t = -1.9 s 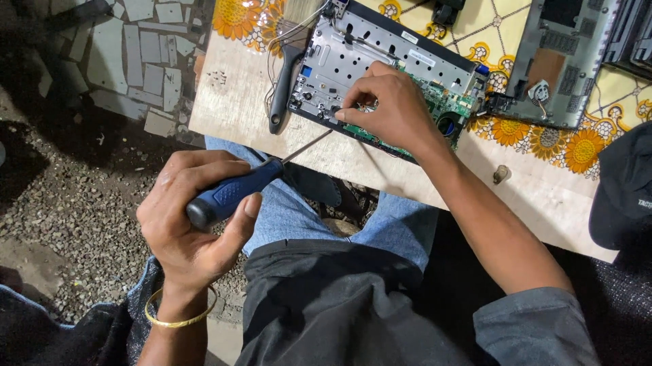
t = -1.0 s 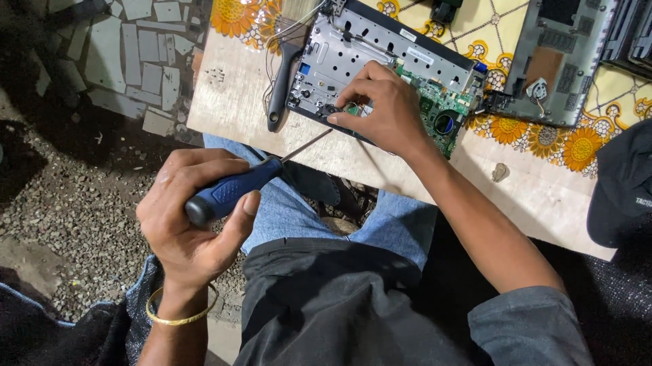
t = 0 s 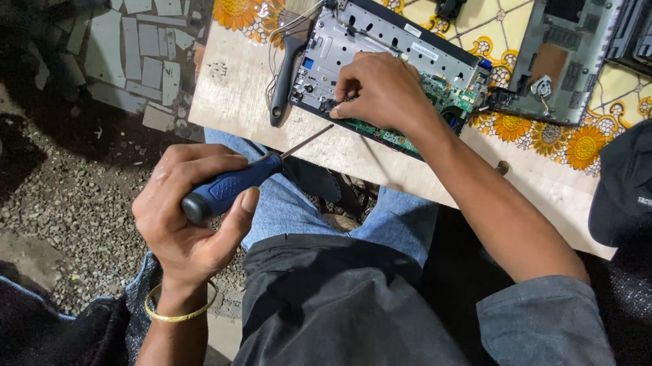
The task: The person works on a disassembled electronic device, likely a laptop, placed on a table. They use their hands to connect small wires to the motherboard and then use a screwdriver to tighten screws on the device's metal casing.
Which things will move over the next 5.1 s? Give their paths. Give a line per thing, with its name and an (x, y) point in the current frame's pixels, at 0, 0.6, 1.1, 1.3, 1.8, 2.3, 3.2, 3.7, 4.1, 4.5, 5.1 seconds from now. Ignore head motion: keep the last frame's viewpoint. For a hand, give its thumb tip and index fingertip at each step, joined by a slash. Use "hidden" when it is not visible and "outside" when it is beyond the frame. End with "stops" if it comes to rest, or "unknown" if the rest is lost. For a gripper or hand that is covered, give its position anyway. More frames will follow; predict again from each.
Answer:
blue-handled screwdriver: (248, 178) (242, 178) (236, 179) (234, 179) (233, 181) (237, 179) stops
left hand: (253, 186)/(241, 167) (246, 187)/(233, 166) (241, 188)/(229, 167) stops
right hand: (332, 116)/(339, 102) (337, 110)/(340, 104) (340, 101)/(331, 99) (334, 112)/(335, 99) (332, 118)/(332, 101) (334, 117)/(331, 100) (340, 113)/(337, 101) (337, 117)/(339, 100) (341, 115)/(337, 97) (339, 113)/(335, 94) (334, 114)/(332, 96)

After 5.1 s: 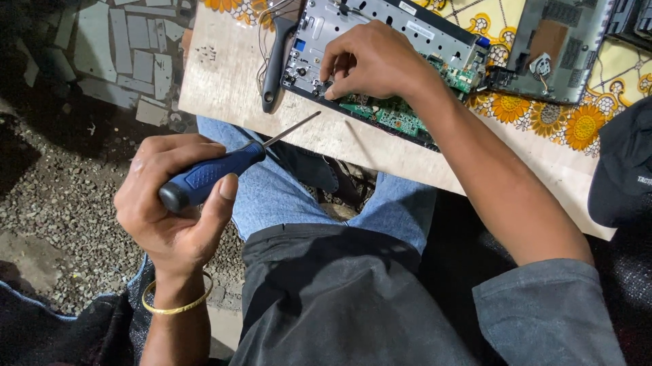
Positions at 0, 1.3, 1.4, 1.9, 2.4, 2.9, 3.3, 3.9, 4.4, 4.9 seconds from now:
blue-handled screwdriver: (230, 166) (223, 163) (222, 164) (214, 166) (213, 168) stops
left hand: (232, 174)/(220, 155) (223, 173)/(212, 154) (221, 173)/(210, 153) (214, 175)/(202, 156) (212, 178)/(202, 158) stops
right hand: (328, 98)/(326, 81) (334, 90)/(332, 79) (330, 91)/(331, 78) (323, 97)/(325, 83) (322, 99)/(326, 90) (321, 102)/(325, 88) (331, 87)/(329, 77) (326, 82)/(323, 77) (323, 83)/(328, 80) (329, 75)/(329, 75)

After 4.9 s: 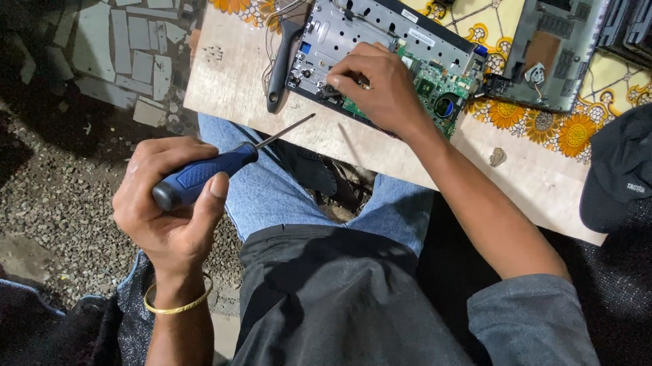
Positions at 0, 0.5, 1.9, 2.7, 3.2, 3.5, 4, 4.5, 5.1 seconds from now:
blue-handled screwdriver: (223, 165) (221, 166) (215, 168) (201, 166) (201, 167) (201, 167) (201, 167) (202, 168) (207, 172)
small black wired component: (330, 89) (331, 89) (316, 86) (314, 87) (313, 84) (334, 70) (330, 79) (337, 81) (342, 67)
left hand: (220, 173)/(210, 154) (218, 173)/(207, 155) (211, 175)/(201, 159) (194, 171)/(187, 155) (193, 171)/(187, 158) (196, 171)/(187, 157) (194, 172)/(186, 157) (197, 173)/(188, 159) (200, 176)/(193, 163)
right hand: (333, 77)/(333, 78) (335, 100)/(331, 77) (306, 92)/(307, 71) (311, 98)/(312, 76) (307, 99)/(305, 71) (323, 82)/(340, 56) (328, 73)/(326, 64) (343, 84)/(345, 75) (351, 70)/(355, 66)

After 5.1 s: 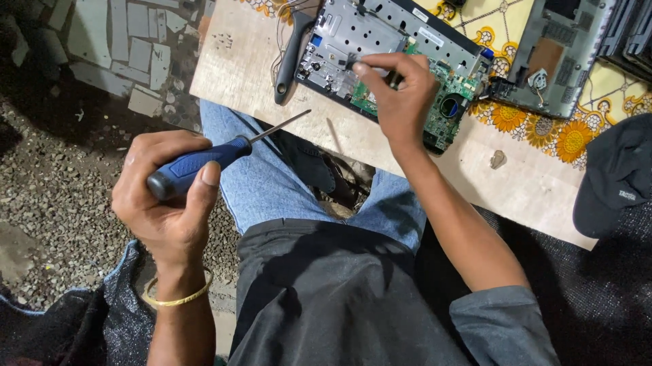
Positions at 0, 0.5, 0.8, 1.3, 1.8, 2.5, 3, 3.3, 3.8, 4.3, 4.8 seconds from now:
blue-handled screwdriver: (218, 158) (246, 160) (239, 157) (232, 158) (232, 157) (229, 155) (234, 155) (238, 155) (246, 152) (258, 149) (242, 153)
small black wired component: (351, 62) (341, 79) (340, 83) (342, 79) (336, 86) (332, 88) (333, 87) (335, 87) (336, 86) stops
left hand: (212, 161)/(203, 148) (242, 164)/(234, 151) (234, 161)/(226, 148) (225, 163)/(217, 148) (226, 163)/(217, 149) (222, 162)/(215, 147) (229, 163)/(219, 148) (231, 161)/(222, 148) (240, 156)/(230, 143) (254, 156)/(243, 142) (236, 157)/(226, 145)
right hand: (360, 65)/(365, 62) (345, 78)/(351, 74) (342, 83)/(350, 82) (347, 77)/(355, 76) (338, 83)/(347, 83) (332, 86)/(341, 85) (332, 84)/(347, 83) (334, 88)/(349, 83) (336, 83)/(351, 85) (337, 83)/(355, 84) (347, 87)/(354, 86)

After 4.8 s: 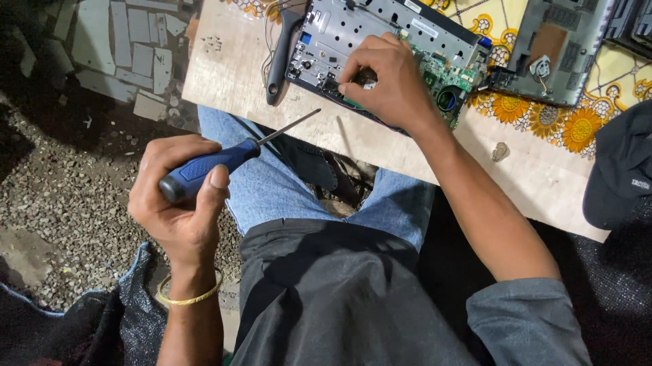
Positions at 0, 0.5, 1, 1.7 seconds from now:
blue-handled screwdriver: (228, 160) (221, 159) (219, 160) (215, 166)
left hand: (221, 165)/(213, 151) (212, 165)/(206, 152) (211, 166)/(205, 152) (201, 175)/(197, 158)
right hand: (341, 85)/(347, 84) (343, 77)/(348, 75) (332, 82)/(335, 77) (368, 67)/(362, 58)

